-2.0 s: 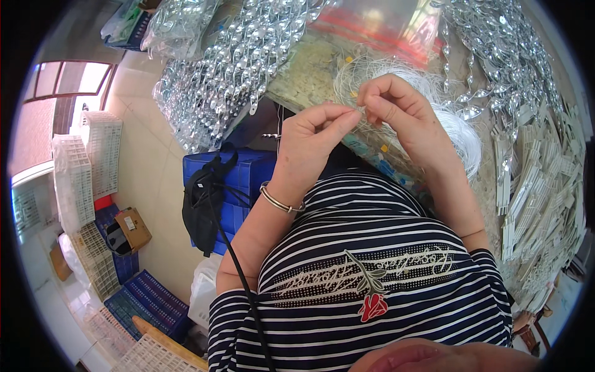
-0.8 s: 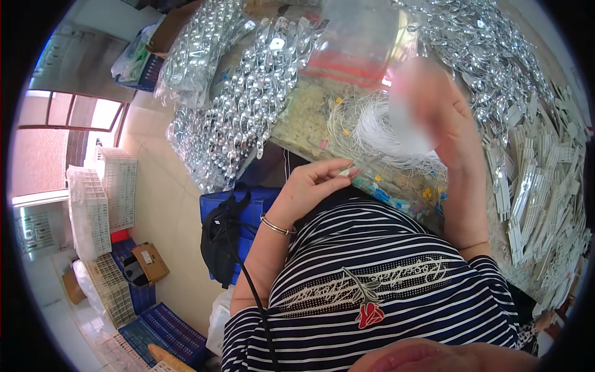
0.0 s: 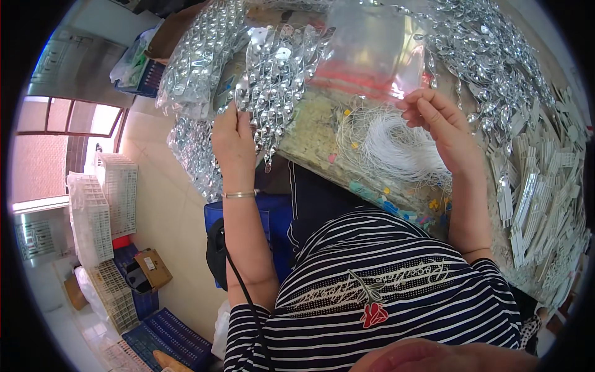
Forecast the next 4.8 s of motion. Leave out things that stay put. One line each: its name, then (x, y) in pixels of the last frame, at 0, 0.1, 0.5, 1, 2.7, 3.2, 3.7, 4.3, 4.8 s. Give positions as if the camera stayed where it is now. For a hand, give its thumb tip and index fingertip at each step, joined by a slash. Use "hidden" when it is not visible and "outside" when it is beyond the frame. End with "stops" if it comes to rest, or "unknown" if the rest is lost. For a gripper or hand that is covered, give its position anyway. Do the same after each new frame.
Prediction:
silver twisted spiral rod: hidden hidden hidden hidden (344, 135) (263, 162) (307, 159) (325, 149) (333, 148)
thin white string: hidden hidden hidden hidden hidden hidden (349, 110) (356, 146) (355, 146)
left hand: (249, 115)/(239, 107) (252, 110)/(242, 101) (257, 103)/(248, 93) (252, 86)/(244, 79) (339, 136)/(336, 112) (252, 114)/(238, 83) (308, 153)/(310, 130) (320, 151)/(329, 131) (328, 152)/(334, 131)
right hand: (425, 101)/(410, 97) (422, 104)/(407, 101) (414, 106)/(403, 106) (412, 109)/(400, 110) (403, 198)/(392, 167) (369, 146)/(363, 137) (349, 102)/(356, 97) (364, 143)/(362, 144) (364, 150)/(366, 148)

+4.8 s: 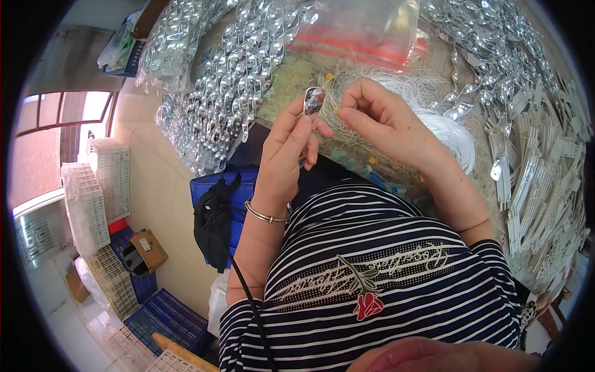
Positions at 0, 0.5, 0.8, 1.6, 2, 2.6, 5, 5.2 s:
thin white string: (335, 111) (337, 108) (335, 110) (335, 115) (326, 119) (339, 102) hidden hidden
right hand: (345, 115)/(347, 113) (346, 112)/(348, 112) (345, 115)/(344, 113) (349, 108)/(337, 88) (344, 121)/(339, 115) (353, 106)/(352, 101) unknown

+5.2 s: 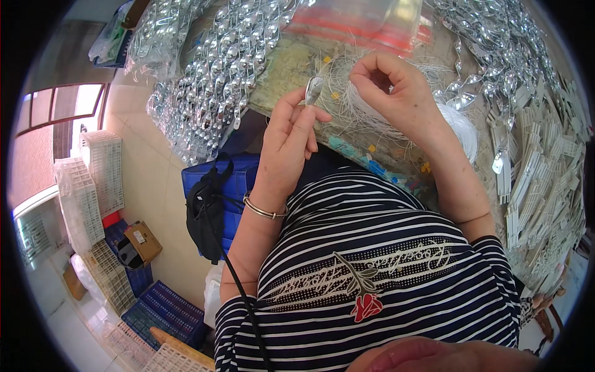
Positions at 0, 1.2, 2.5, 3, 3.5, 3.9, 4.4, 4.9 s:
silver twisted spiral rod: (310, 102) (316, 105) (332, 115) (338, 118) (332, 132) (266, 120) (262, 151) (261, 149)
thin white string: hidden (340, 82) (337, 96) (347, 95) (338, 107) (310, 94) (353, 102) (355, 91)
left hand: (309, 109)/(313, 90) (315, 114)/(320, 103) (332, 130)/(336, 100) (339, 136)/(345, 106) (333, 117)/(340, 112) (257, 108)/(265, 103) (340, 113)/(344, 105) (336, 121)/(341, 116)

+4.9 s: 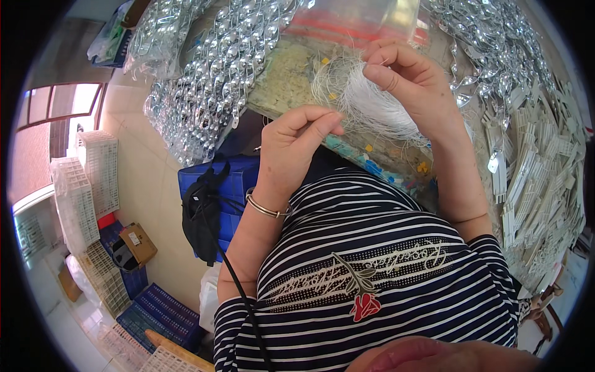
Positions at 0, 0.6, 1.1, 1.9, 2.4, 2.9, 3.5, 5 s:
thin white string: (352, 91) (349, 102) (344, 112) (341, 102) (332, 98) stops
left hand: (333, 120)/(338, 115) (339, 122)/(343, 121) (340, 131)/(341, 129) (334, 111)/(339, 103) (319, 111)/(325, 106) (322, 115)/(322, 106) (330, 110)/(330, 102) (325, 114)/(324, 106)
right hand: (370, 73)/(368, 70) (365, 78)/(350, 81) (349, 105)/(341, 102) (351, 95)/(343, 96) (355, 79)/(335, 85) (349, 89)/(334, 92) (345, 98)/(339, 97) (345, 98)/(337, 97)

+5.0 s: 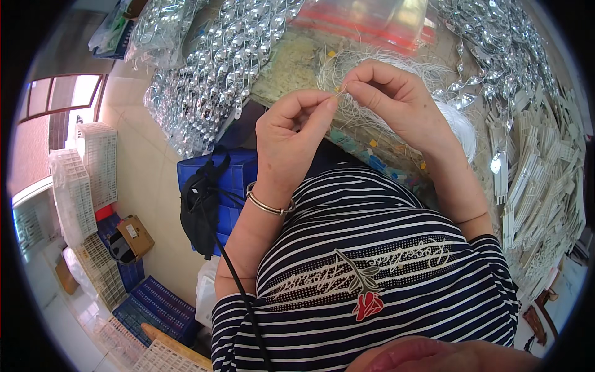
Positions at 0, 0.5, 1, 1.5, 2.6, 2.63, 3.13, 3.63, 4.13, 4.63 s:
silver twisted spiral rod: hidden hidden hidden hidden (245, 148) (245, 149) (252, 147) (260, 140) hidden hidden
left hand: (331, 106)/(331, 98) (325, 107)/(326, 99) (329, 109)/(328, 101) (323, 108)/(323, 98) (328, 103)/(334, 101) (328, 104)/(334, 101) (327, 108)/(330, 105) (335, 111)/(337, 112) (331, 109)/(332, 104) (330, 110)/(327, 105)
right hand: (353, 90)/(344, 90) (354, 85)/(339, 93) (354, 95)/(355, 94) (377, 74)/(371, 85) (346, 112)/(342, 111) (347, 112)/(341, 111) (353, 105)/(354, 99) (352, 102)/(349, 97) (358, 91)/(352, 85) (351, 104)/(346, 94)

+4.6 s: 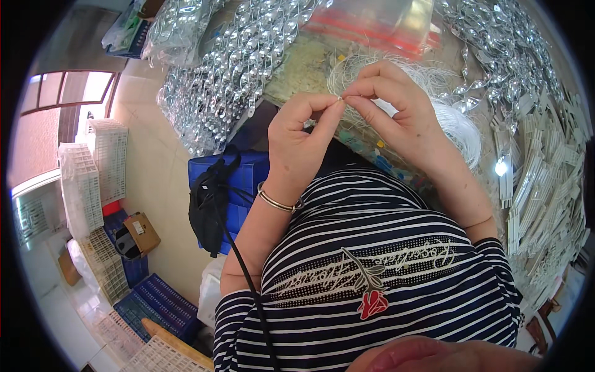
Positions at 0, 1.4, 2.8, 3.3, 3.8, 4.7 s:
silver twisted spiral rod: hidden hidden (266, 135) (269, 137) (292, 138) (322, 140)
thin white string: (342, 98) (341, 101) (354, 119) (353, 101) (354, 105) (384, 98)
left hand: (339, 110)/(336, 105) (334, 110)/(334, 109) (339, 127)/(340, 126) (345, 121)/(349, 109) (342, 119)/(345, 109) (322, 157)/(324, 136)
right hand: (358, 104)/(353, 95) (354, 100)/(348, 99) (368, 81)/(369, 94) (367, 81)/(358, 89) (361, 90)/(350, 93) (437, 41)/(428, 46)

